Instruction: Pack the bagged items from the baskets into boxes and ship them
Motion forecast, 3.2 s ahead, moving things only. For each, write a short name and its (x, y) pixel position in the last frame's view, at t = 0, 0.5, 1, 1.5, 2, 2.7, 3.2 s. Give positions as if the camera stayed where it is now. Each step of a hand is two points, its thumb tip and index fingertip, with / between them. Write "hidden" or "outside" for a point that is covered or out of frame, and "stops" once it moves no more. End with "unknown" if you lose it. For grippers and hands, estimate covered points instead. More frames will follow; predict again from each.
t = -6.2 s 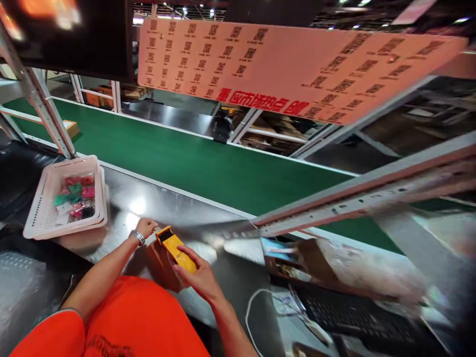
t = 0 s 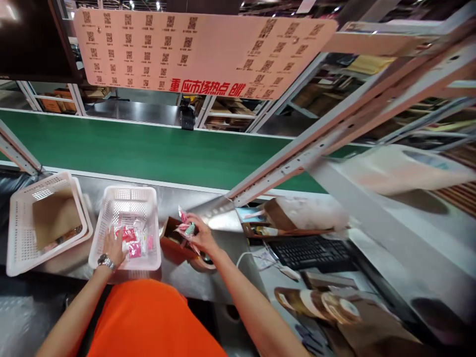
bunch of green and pink bagged items: (186, 226) (180, 234) (178, 234) hidden hidden (174, 230) (174, 230)
bunch of red and white bagged items: (130, 241) (129, 240) (127, 239) (120, 225) (187, 232) stops
right hand: (180, 231)/(184, 225) (183, 248)/(174, 232) (177, 239)/(169, 229) (175, 236)/(167, 231) (197, 235)/(192, 227) (149, 257)/(143, 254) unknown

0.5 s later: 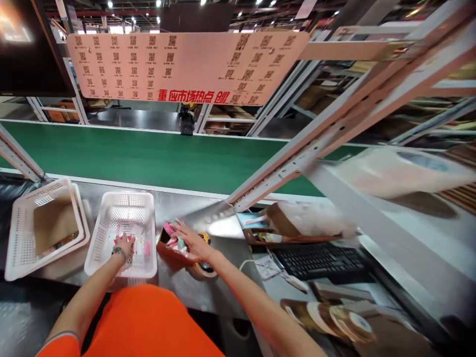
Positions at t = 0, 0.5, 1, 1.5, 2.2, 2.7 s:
bunch of red and white bagged items: (125, 245) (124, 245) (116, 230) (183, 238) stops
right hand: (178, 254)/(169, 238) (171, 245)/(164, 234) (170, 242)/(163, 237) (191, 241)/(186, 232) (145, 263)/(139, 260) unknown

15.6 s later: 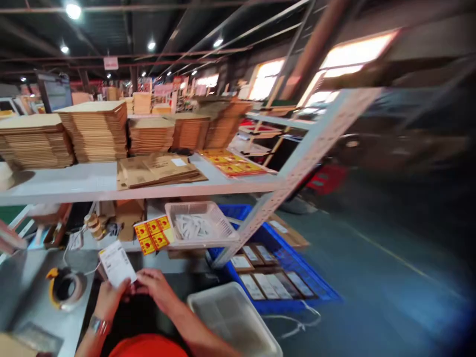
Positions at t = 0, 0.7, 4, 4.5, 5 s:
small cardboard box: (31, 343) (31, 343) (31, 343) (31, 343) outside
white shipping label: (117, 264) (150, 259) hidden outside hidden
left hand: (133, 276)/(131, 283) (168, 265)/(163, 272) outside outside outside
right hand: (134, 278)/(132, 284) (173, 262)/(169, 270) unknown

